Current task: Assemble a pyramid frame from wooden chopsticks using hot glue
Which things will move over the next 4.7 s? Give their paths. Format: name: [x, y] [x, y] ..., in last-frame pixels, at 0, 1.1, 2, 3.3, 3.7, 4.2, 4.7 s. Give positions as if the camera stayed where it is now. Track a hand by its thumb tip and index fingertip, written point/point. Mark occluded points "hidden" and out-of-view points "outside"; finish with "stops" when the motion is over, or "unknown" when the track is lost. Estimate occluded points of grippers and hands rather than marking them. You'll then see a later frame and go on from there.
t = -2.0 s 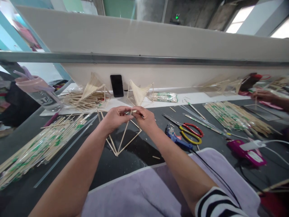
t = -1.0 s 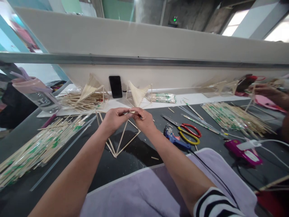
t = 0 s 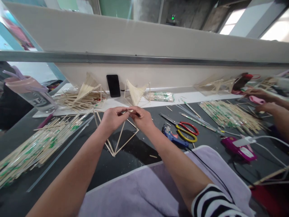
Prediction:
blue hot glue gun: [173, 137] [173, 137] [173, 137] [173, 137] [173, 137] [173, 137] [168, 133]
right hand: [130, 114]/[127, 110] [131, 115]/[126, 110] [121, 127]/[121, 128] [120, 124]/[123, 128] [127, 127]/[126, 128] [164, 119]/[163, 123] [176, 141]/[168, 125]

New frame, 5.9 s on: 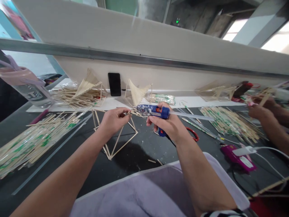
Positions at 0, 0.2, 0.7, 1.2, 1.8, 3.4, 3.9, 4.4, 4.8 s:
blue hot glue gun: [155, 112] [153, 113] [156, 112] [152, 112] [155, 131] [162, 135] stops
left hand: [131, 115]/[131, 112] [131, 116]/[131, 114] [132, 117]/[133, 113] [133, 117]/[133, 114] [129, 113]/[132, 113] [127, 121]/[126, 124] [129, 120]/[129, 113] stops
right hand: [150, 118]/[154, 112] [148, 120]/[153, 116] [151, 117]/[155, 112] [143, 117]/[151, 106] [157, 139]/[156, 125] [131, 115]/[127, 111] stops

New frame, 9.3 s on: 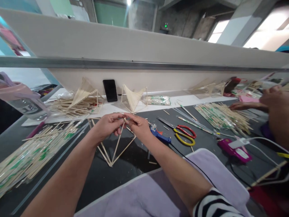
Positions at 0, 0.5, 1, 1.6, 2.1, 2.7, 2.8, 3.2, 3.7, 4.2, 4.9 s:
left hand: [127, 121]/[128, 122] [127, 121]/[127, 122] [126, 120]/[127, 118] [127, 122]/[127, 117] [127, 122]/[125, 120] [128, 121]/[126, 122] [128, 121]/[126, 122] [128, 121]/[126, 115] [127, 123]/[128, 116] [128, 123]/[128, 118] [127, 123]/[128, 120]

